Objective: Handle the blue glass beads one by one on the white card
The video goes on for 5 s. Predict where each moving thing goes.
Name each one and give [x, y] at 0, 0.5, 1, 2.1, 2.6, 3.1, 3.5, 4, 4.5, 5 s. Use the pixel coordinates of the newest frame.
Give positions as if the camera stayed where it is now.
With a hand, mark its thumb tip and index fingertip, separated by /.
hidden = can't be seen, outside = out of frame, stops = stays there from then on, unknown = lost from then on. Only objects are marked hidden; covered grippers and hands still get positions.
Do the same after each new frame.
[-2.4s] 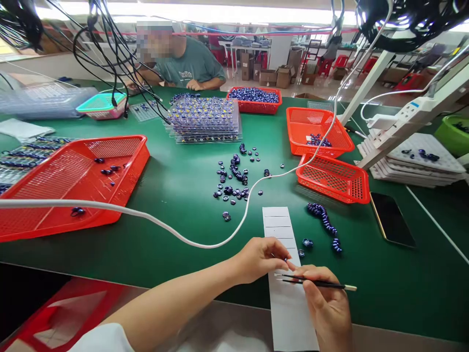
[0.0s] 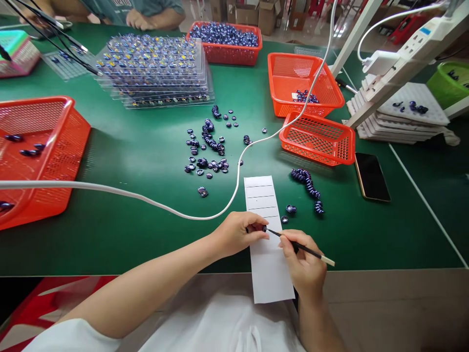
black tweezers with pale end: [300, 246] [301, 250] [299, 246] [334, 245] [336, 247] [325, 243] [282, 227] [280, 226] [281, 225] [314, 235]
blue glass bead: [284, 220] [284, 220] [284, 220] [284, 220] [284, 221] hidden hidden hidden hidden [247, 225]
left hand: [269, 237]/[269, 227] [268, 235]/[268, 224] [267, 235]/[268, 226] [228, 200]/[231, 181] [285, 224]/[283, 223] [241, 221]/[243, 220] [235, 223]/[247, 218] [238, 228]/[246, 228] [238, 229]/[246, 229] [245, 230]/[251, 224]
right hand: [284, 241]/[284, 237] [285, 245]/[283, 241] [284, 242]/[282, 237] [320, 235]/[317, 231] [323, 237]/[322, 233] [307, 234]/[306, 230] [266, 223]/[269, 222] [265, 223]/[269, 223] [266, 222]/[270, 222] [300, 228]/[302, 228]

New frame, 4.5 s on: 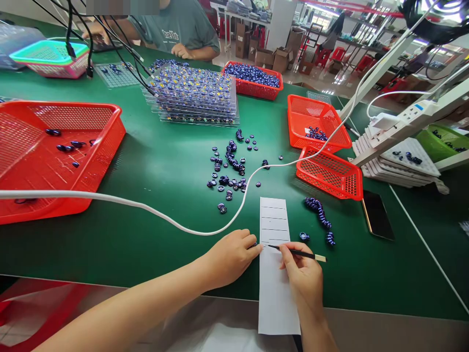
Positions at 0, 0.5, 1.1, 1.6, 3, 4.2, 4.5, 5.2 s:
black tweezers with pale end: [296, 252] [329, 266] [335, 271] [326, 271] [320, 271] [319, 275] [325, 272] [319, 273]
blue glass bead: hidden [264, 248] [275, 249] [284, 250] stops
left hand: [255, 251]/[260, 251] [262, 253]/[267, 247] [294, 255]/[289, 252] [280, 255]/[289, 245] [280, 254]/[293, 243] [281, 252]/[294, 238] stops
right hand: [283, 247]/[284, 248] [316, 258]/[316, 258] [325, 263]/[324, 263] [310, 261]/[309, 259] [305, 260]/[302, 259] [305, 269]/[303, 262] [309, 263]/[307, 257] [303, 264]/[301, 260]

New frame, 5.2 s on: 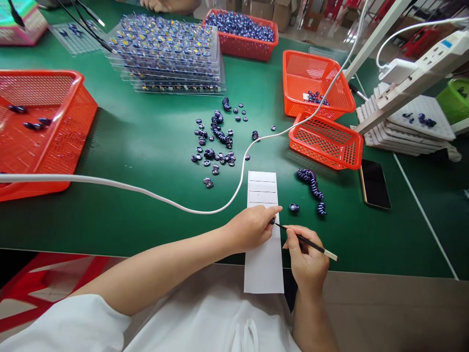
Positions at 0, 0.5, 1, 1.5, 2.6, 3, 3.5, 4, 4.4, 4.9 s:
black tweezers with pale end: [306, 241] [304, 240] [338, 245] [340, 247] [285, 217] [285, 217] [286, 216] [285, 216] [305, 229] [318, 242]
blue glass bead: [294, 207] [294, 207] [294, 207] hidden hidden hidden hidden hidden hidden [273, 218]
left hand: [268, 223]/[281, 211] [269, 225]/[282, 210] [234, 190]/[246, 177] [290, 212]/[293, 212] [240, 214]/[253, 212] [240, 216]/[250, 215] [240, 216]/[250, 215] [238, 216]/[249, 215] [242, 213]/[250, 210] [268, 220]/[279, 219]
right hand: [290, 233]/[289, 230] [290, 232]/[290, 227] [326, 235]/[323, 230] [329, 236]/[327, 232] [272, 212]/[275, 212] [271, 212]/[274, 213] [272, 211]/[275, 213] [271, 211]/[274, 213] [289, 223]/[290, 222] [304, 236]/[307, 236]

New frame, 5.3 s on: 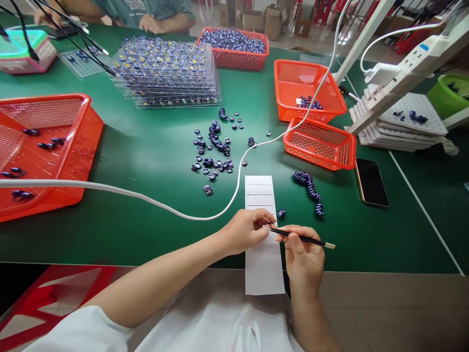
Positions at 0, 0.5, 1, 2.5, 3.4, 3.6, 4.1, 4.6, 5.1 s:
black tweezers with pale end: [302, 238] [313, 238] [311, 241] [309, 239] [308, 240] [307, 239] [306, 238] [303, 238] [302, 244]

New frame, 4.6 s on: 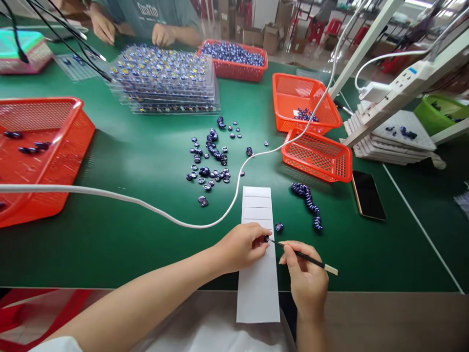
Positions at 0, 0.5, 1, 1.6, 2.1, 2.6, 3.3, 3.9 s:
black tweezers with pale end: [303, 255] [301, 262] [303, 260] [302, 257] [312, 261] [328, 261] [327, 262] [288, 245]
left hand: [265, 244]/[273, 236] [264, 243]/[272, 235] [263, 244]/[272, 238] [263, 243]/[272, 236] [240, 221]/[251, 210] [275, 235]/[283, 227] [278, 231]/[283, 236] [231, 233]/[241, 231]
right hand: [288, 248]/[286, 245] [286, 257]/[284, 252] [287, 253]/[285, 245] [286, 251]/[283, 245] [298, 251]/[294, 244] [320, 254]/[318, 249] [317, 253]/[315, 247] [274, 242]/[275, 240]

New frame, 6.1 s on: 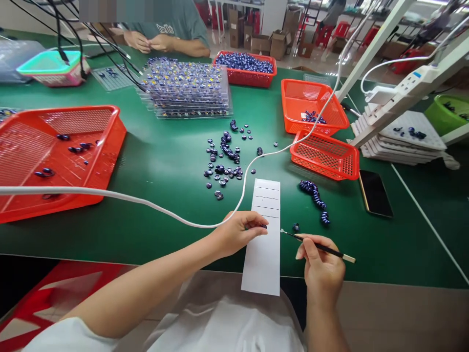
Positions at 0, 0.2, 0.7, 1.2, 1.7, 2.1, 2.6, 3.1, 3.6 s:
black tweezers with pale end: [318, 245] [324, 248] [316, 247] [311, 250] [308, 247] [318, 246] stops
left hand: [267, 231]/[267, 227] [279, 230]/[280, 227] [284, 242]/[284, 237] [283, 234]/[283, 230] [280, 240]/[285, 230] [278, 235]/[284, 227] stops
right hand: [306, 239]/[308, 239] [313, 239]/[315, 239] [306, 244]/[310, 241] [298, 248]/[301, 244] [297, 244]/[300, 241] [306, 237]/[307, 237] [302, 237]/[302, 237] stops

